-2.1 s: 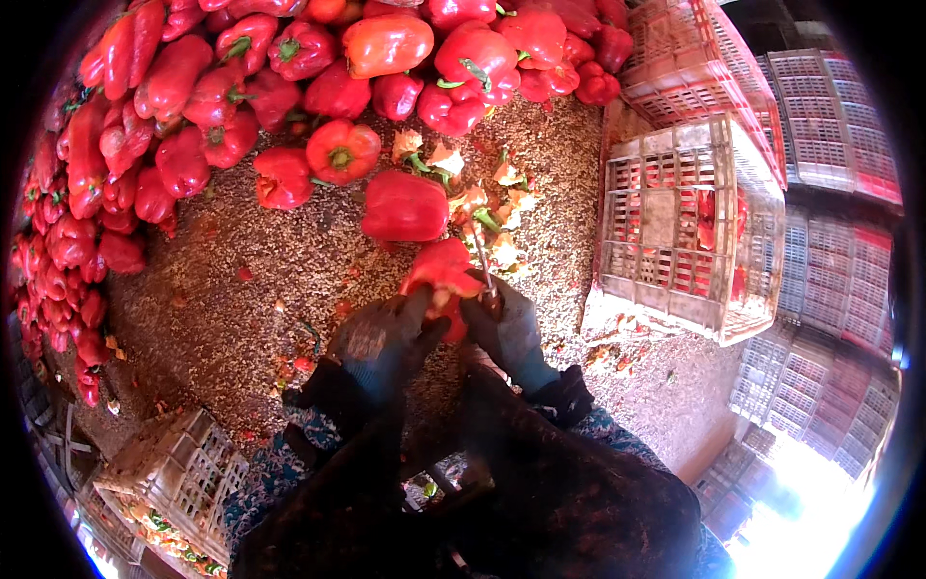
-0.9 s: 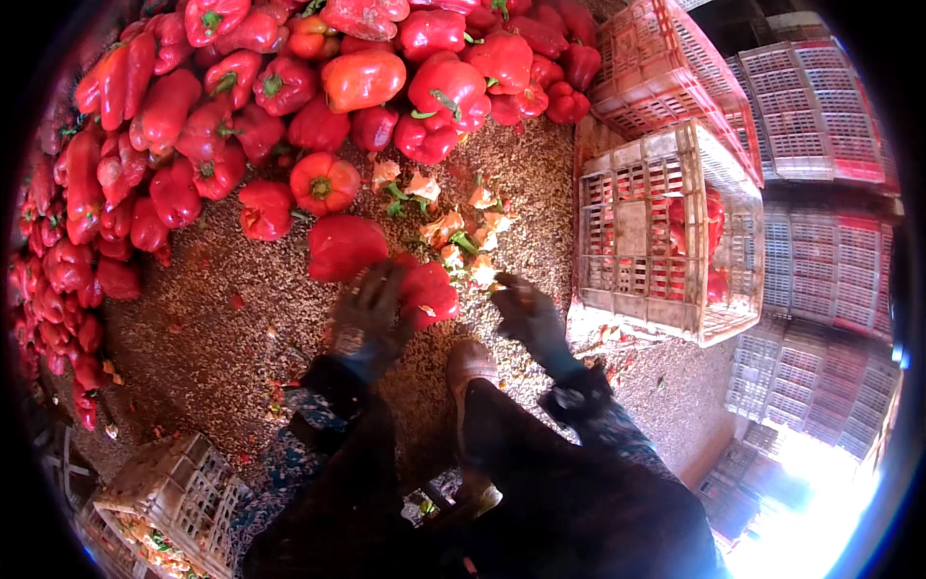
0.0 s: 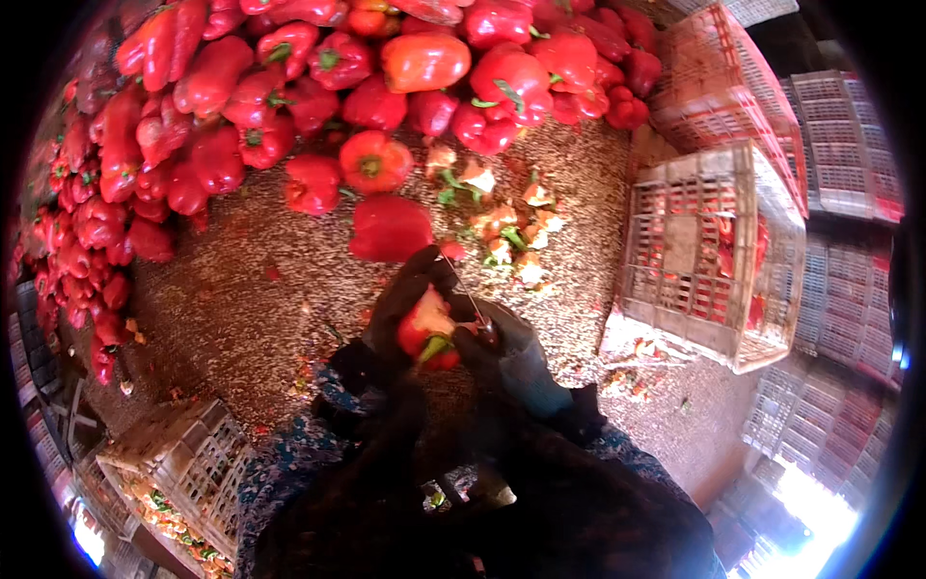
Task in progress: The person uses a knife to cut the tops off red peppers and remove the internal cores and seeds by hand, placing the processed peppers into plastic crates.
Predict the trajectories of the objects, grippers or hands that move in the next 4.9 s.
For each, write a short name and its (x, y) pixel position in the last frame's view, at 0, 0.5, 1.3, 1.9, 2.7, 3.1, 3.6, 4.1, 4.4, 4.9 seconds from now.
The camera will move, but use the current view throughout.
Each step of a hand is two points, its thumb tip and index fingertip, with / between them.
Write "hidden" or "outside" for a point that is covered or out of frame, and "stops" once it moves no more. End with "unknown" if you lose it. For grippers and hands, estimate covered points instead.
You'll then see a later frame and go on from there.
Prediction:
curved knife: (469, 300) (459, 301) (417, 317) (421, 325) (407, 331) (397, 322) (406, 301) (390, 347) (382, 340) (390, 329)
red bell pepper: (428, 330) (432, 327) (418, 334) (420, 335) (410, 331) (411, 309) (409, 335) (402, 318) (405, 318) (411, 323)
left hand: (415, 282)/(441, 252) (445, 302)/(438, 260) (415, 283)/(438, 288) (412, 307)/(439, 299) (392, 303)/(413, 297) (394, 281)/(426, 277) (402, 289)/(433, 285) (394, 296)/(424, 292) (402, 308)/(412, 280) (405, 317)/(414, 289)
right hand: (461, 335)/(464, 306) (447, 351)/(445, 322) (456, 341)/(439, 317) (433, 366)/(437, 317) (421, 382)/(422, 328) (423, 355)/(421, 293) (428, 359)/(422, 333) (410, 364)/(401, 308) (416, 352)/(414, 289) (414, 365)/(416, 300)

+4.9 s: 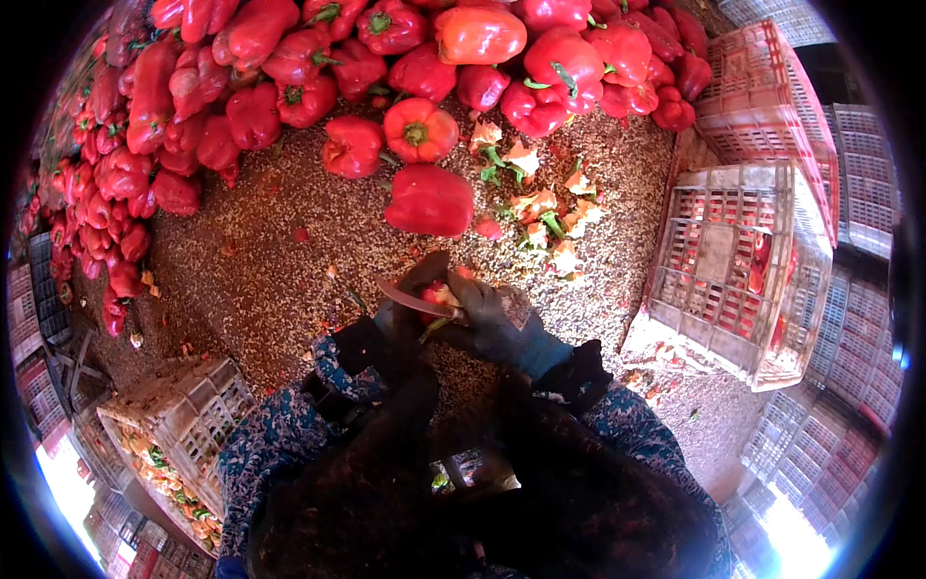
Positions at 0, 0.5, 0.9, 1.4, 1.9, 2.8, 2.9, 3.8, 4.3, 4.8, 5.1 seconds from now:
curved knife: (418, 303) (440, 294) (459, 285) (509, 262) hidden hidden hidden (464, 208) (474, 240) (462, 287) (461, 284)
red bell pepper: (440, 298) (444, 313) (455, 330) (454, 312) (466, 293) hidden hidden hidden hidden hidden hidden
large red bell pepper: (428, 200) (428, 200) (428, 200) (428, 200) (428, 200) (435, 203) (433, 204) (432, 219) (438, 220) stops
left hand: (434, 292)/(445, 264) (445, 309)/(455, 278) (447, 289)/(479, 298) (458, 279)/(483, 272) (446, 265)/(477, 251) (425, 209)/(413, 167) (423, 217)/(412, 175) (436, 225)/(411, 193) (438, 223)/(415, 191) (443, 221)/(416, 191) (448, 212)/(420, 186)
right hand: (439, 341)/(447, 275) (450, 342)/(454, 307) (468, 347)/(462, 322) (497, 325)/(483, 320) (524, 321)/(535, 269) (729, 321)/(718, 292) (623, 297)/(611, 271) (466, 227)/(472, 251) (464, 252)/(468, 277) (452, 293)/(455, 303) (446, 298)/(456, 297)

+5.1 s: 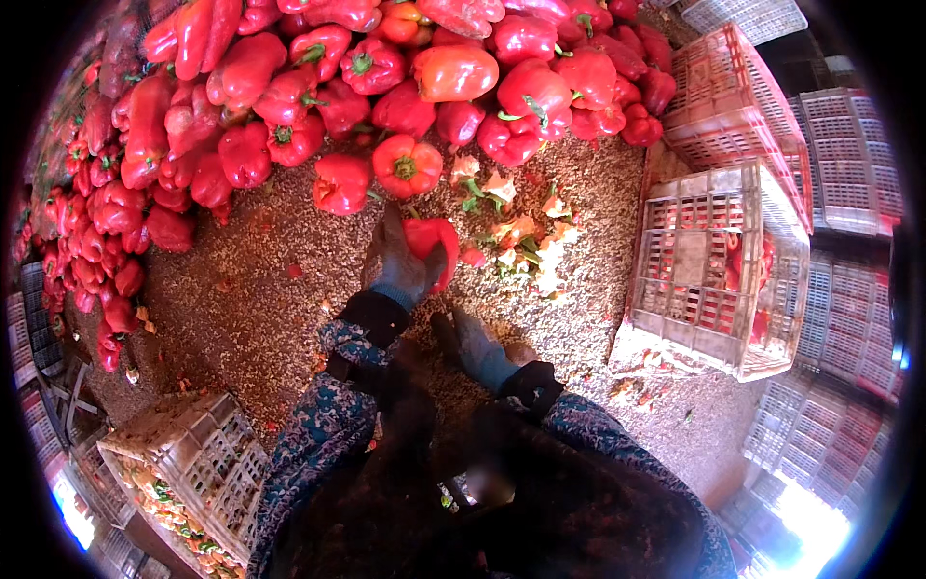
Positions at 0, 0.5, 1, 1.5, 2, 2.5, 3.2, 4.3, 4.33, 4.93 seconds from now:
curved knife: (450, 311) (450, 314) (450, 316) (462, 301) (477, 283) (492, 294) (504, 271) (506, 270) (507, 271) (489, 324)
large red bell pepper: (430, 250) (415, 261) (409, 285) (384, 273) (443, 307) (439, 329) (434, 296) (473, 319) (471, 321) (449, 325)
red pepper half: hidden hidden hidden hidden hidden (474, 336) (457, 256) (442, 237) stops
left hand: (433, 243)/(406, 219) (423, 254)/(397, 233) (376, 265)/(408, 257) (396, 285)/(360, 240) (456, 339)/(419, 260) (449, 360)/(441, 284) (444, 328)/(420, 254) (475, 349)/(466, 272) (476, 352)/(467, 273) (468, 351)/(440, 267)
right hand: (436, 325)/(446, 324) (443, 338)/(455, 332) (457, 338)/(462, 324) (498, 352)/(500, 336) (451, 347)/(457, 291) (476, 336)/(468, 310) (496, 302)/(489, 314) (494, 314)/(478, 337) (497, 314)/(480, 337) (470, 345)/(467, 317)

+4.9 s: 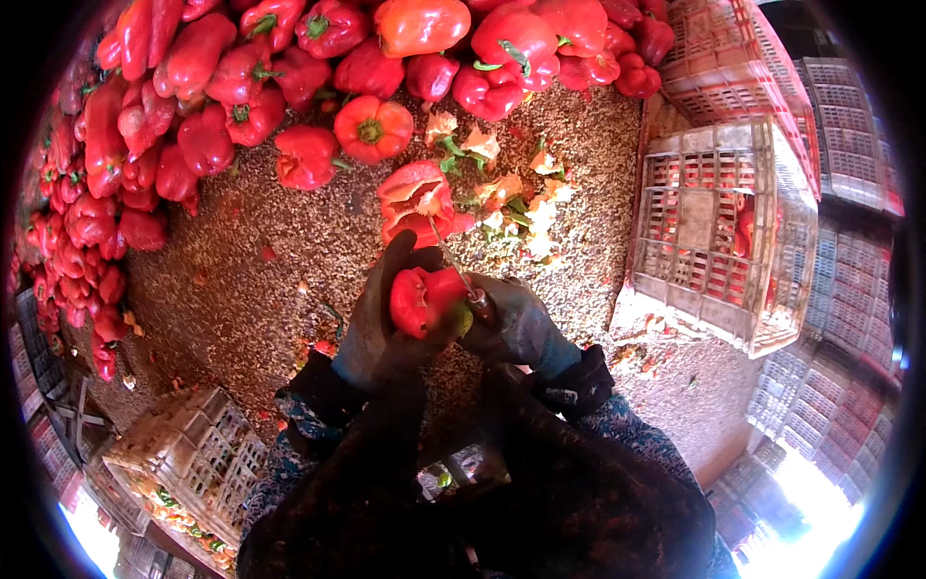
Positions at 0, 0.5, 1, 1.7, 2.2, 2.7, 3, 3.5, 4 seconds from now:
curved knife: (473, 300) (457, 284) (468, 298) (429, 287) (420, 272) (385, 316) (392, 312) (432, 321) (377, 318)
large red bell pepper: (428, 303) (419, 313) (432, 352) (423, 316) (397, 298) (399, 299) (411, 304) (391, 315) (397, 302)
pepper core with green stem: hidden hidden (445, 301) (513, 139) stops
left hand: (451, 332)/(415, 239) (416, 321)/(405, 242) (428, 278)/(436, 265) (378, 246)/(391, 231) (380, 308)/(365, 275) (359, 307)/(365, 291) (373, 314)/(391, 294) (365, 309)/(405, 296) (400, 336)/(413, 299)
right hand: (453, 323)/(449, 293) (450, 332)/(447, 291) (438, 312)/(435, 293) (460, 312)/(451, 280) (417, 308)/(409, 287) (414, 333)/(398, 310) (411, 352)/(403, 322) (422, 333)/(408, 317) (395, 355)/(384, 325)

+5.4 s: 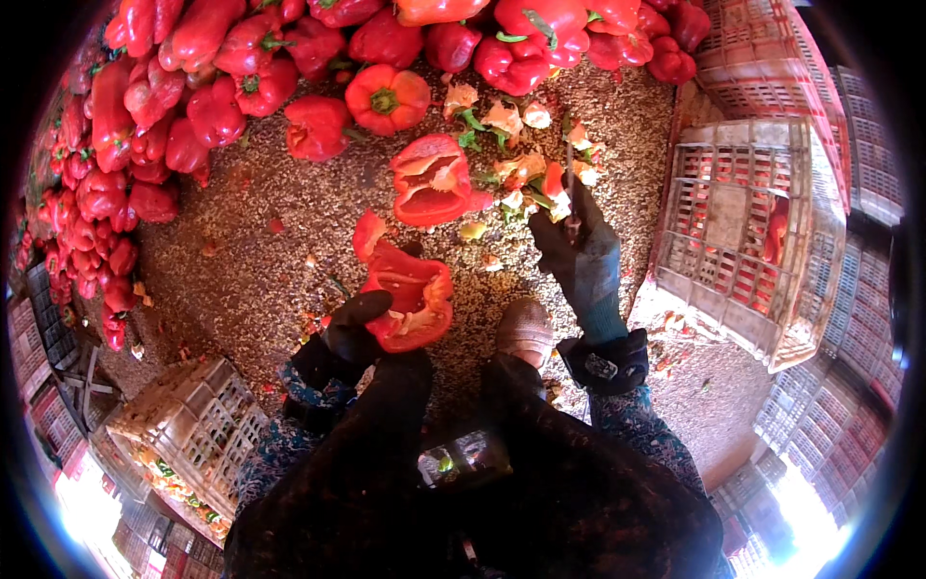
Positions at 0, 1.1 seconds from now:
curved knife: (570, 181) (536, 250)
large red bell pepper: (405, 295) (399, 262)
left hand: (381, 295)/(416, 265) (386, 291)/(398, 294)
right hand: (528, 226)/(545, 185) (498, 260)/(495, 229)

